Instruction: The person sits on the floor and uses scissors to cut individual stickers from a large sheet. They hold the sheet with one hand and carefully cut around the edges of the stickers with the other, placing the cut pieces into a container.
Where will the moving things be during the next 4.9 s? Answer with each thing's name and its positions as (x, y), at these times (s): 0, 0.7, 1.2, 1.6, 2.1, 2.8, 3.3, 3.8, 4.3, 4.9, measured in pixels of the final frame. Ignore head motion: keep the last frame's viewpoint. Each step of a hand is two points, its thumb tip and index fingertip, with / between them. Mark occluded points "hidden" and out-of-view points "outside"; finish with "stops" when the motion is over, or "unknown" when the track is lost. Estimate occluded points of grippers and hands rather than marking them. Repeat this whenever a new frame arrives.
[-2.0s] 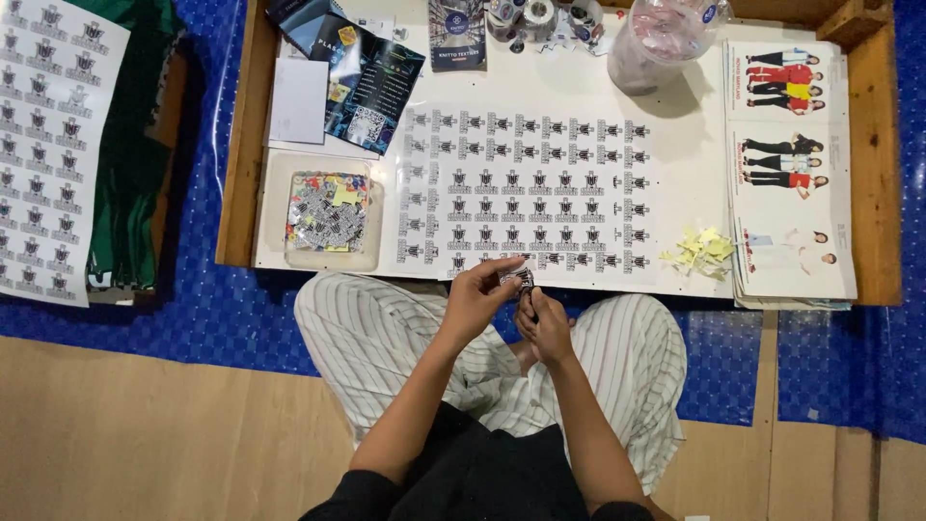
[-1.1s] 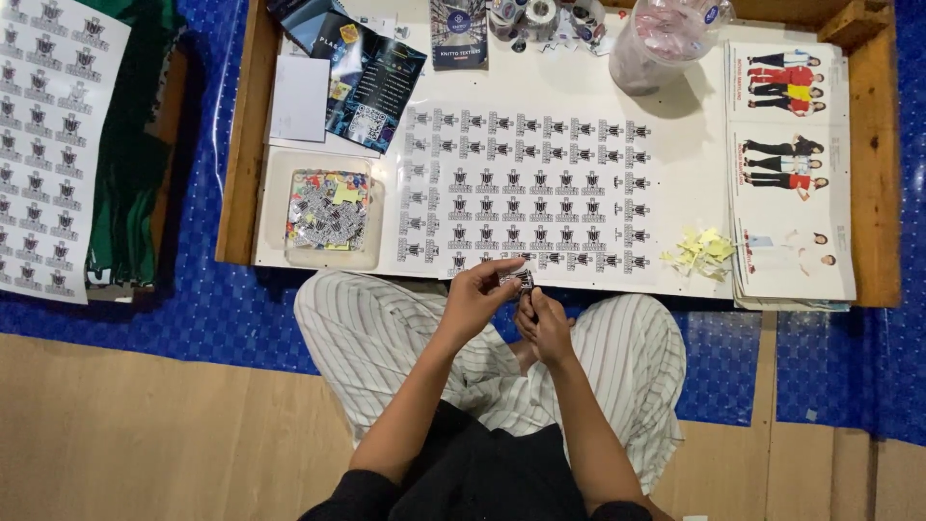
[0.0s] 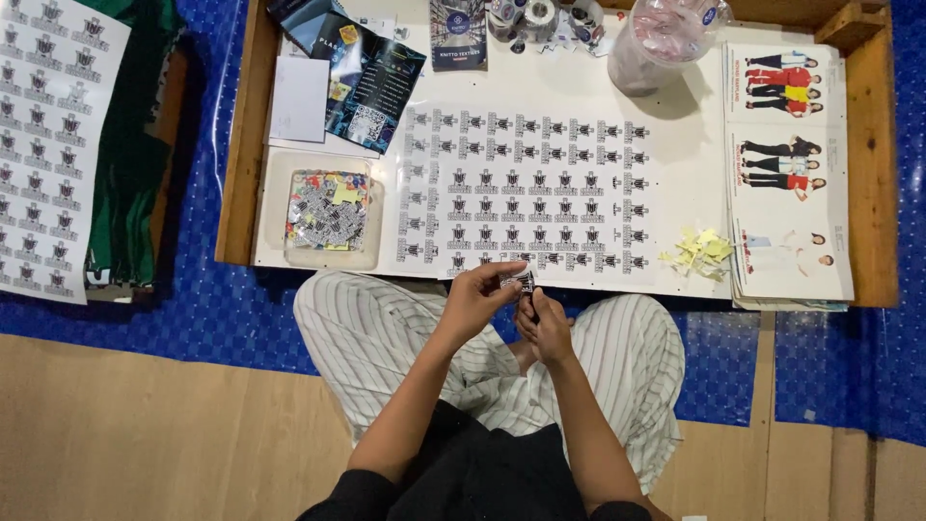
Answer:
small black scissors: (530, 298) (531, 300) (531, 301) (531, 301) (530, 300) (528, 293) (512, 290) (512, 285) stops
single black-and-white logo sticker: (521, 281) (524, 281) (523, 282) (525, 282) (524, 281) (512, 271) (491, 264) (510, 252) stops
left hand: (520, 287)/(524, 264) (521, 291)/(525, 269) (522, 290)/(525, 268) (521, 290)/(526, 268) (521, 289)/(526, 268) (515, 283)/(514, 250) (500, 255)/(474, 250) (505, 263)/(505, 255) (511, 270)/(507, 251) (511, 272)/(508, 251)
right hand: (543, 287)/(531, 318) (545, 286)/(530, 318) (545, 286)/(530, 318) (547, 286)/(532, 317) (545, 286)/(531, 316) (540, 282)/(531, 314) (520, 285)/(512, 318) stops

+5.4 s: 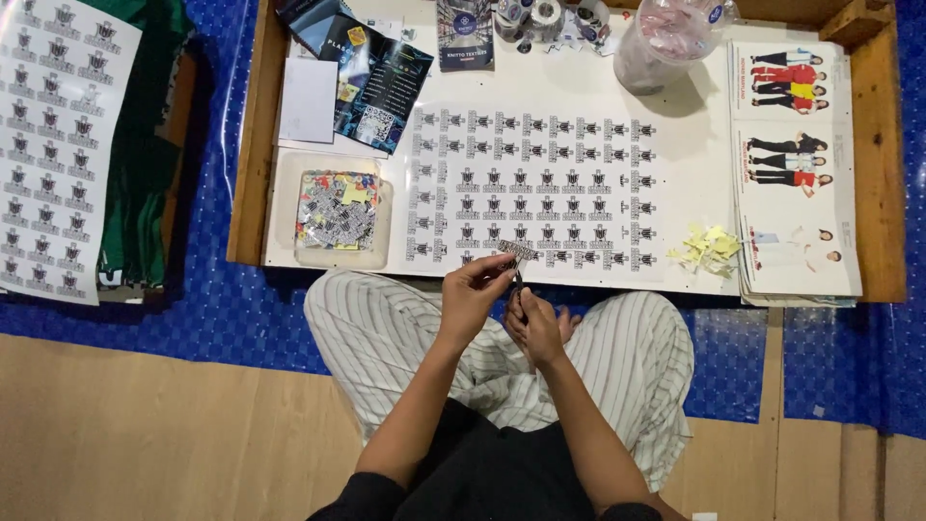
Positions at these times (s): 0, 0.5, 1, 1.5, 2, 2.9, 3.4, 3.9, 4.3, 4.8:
single black-and-white logo sticker: (517, 253) (516, 253) (518, 253) (519, 253) (521, 253) (520, 256) (521, 264) (521, 270) stops

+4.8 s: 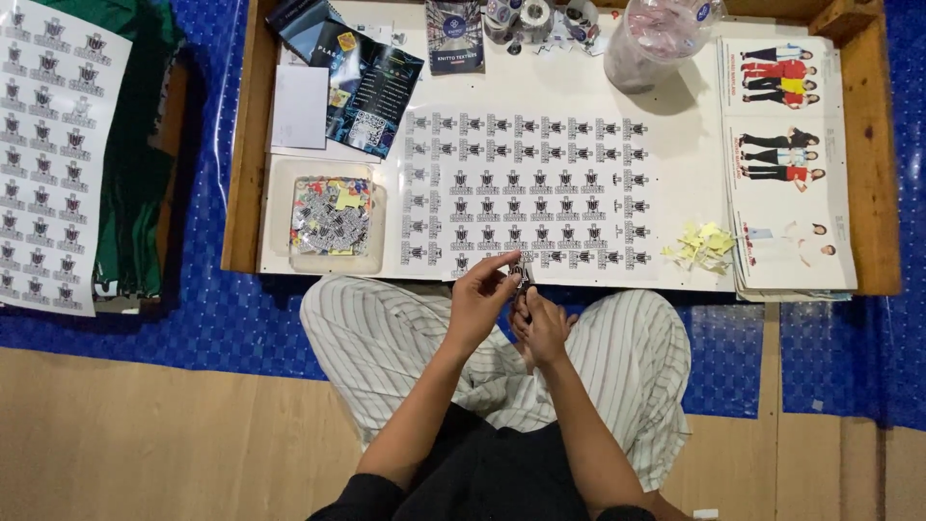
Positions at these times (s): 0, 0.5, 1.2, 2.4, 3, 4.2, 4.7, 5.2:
right hand: (540, 286)/(529, 317) (535, 284)/(526, 316) (542, 288)/(531, 318) (540, 285)/(528, 318) (540, 286)/(530, 319) (536, 288)/(531, 317) (542, 286)/(531, 316) (578, 305)/(536, 314)

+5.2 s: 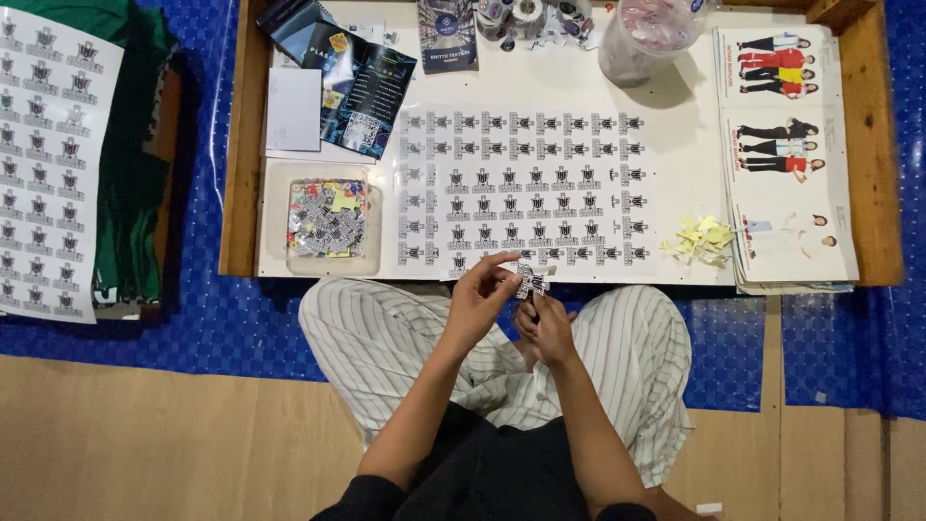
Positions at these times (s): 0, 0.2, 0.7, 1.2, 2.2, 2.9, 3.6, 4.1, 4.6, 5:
small black scissors: (531, 305) (531, 305) (527, 305) (527, 300) (552, 254) (513, 247) (658, 233) (696, 249) (664, 237) (678, 242)
single black-and-white logo sticker: (528, 281) (529, 282) (527, 282) (525, 276) (451, 217) hidden hidden hidden hidden hidden
left hand: (520, 278)/(520, 258) (521, 278)/(521, 261) (518, 275)/(517, 265) (518, 270)/(515, 259) (438, 215)/(435, 207) (480, 281)/(474, 244) (464, 275)/(480, 253) stops
right hand: (577, 303)/(535, 313) (552, 289)/(536, 313) (536, 288)/(532, 315) (532, 279)/(528, 307) (555, 251)/(543, 272) (513, 253)/(520, 250) (646, 232)/(650, 240) (688, 241)/(695, 249) (655, 246)/(661, 245) (675, 250)/(681, 246)

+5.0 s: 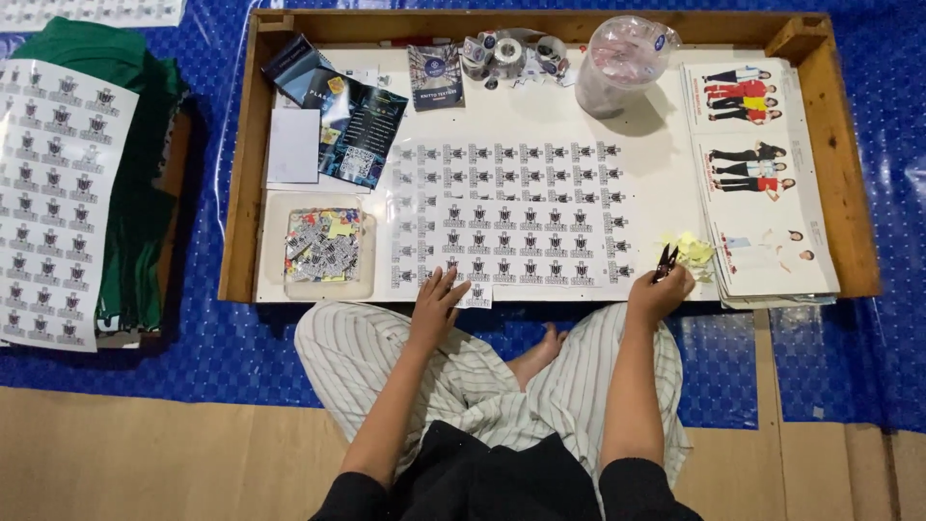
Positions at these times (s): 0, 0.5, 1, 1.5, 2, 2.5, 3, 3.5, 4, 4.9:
small black scissors: (664, 263) (656, 264) (659, 262) (657, 264) (545, 295) (493, 346) (499, 329) stops
partly cut logo sticker sheet: (518, 245) (518, 245) (516, 243) (512, 237) (505, 229) (507, 230) (508, 236) (510, 236) (521, 243) (517, 240)
left hand: (455, 307)/(472, 283) (456, 305)/(465, 285) (456, 303)/(457, 296) (455, 300)/(462, 291) (453, 299)/(457, 295) (461, 302)/(464, 301) (472, 312)/(474, 311) (471, 310)/(474, 313) (477, 316)/(480, 322) (476, 315)/(480, 319)
right hand: (662, 271)/(667, 267) (652, 272)/(663, 261) (653, 268)/(651, 267) (649, 265)/(639, 273) (552, 301)/(542, 308) (493, 322)/(478, 342) (500, 313)/(488, 329) (499, 315)/(491, 332) stops

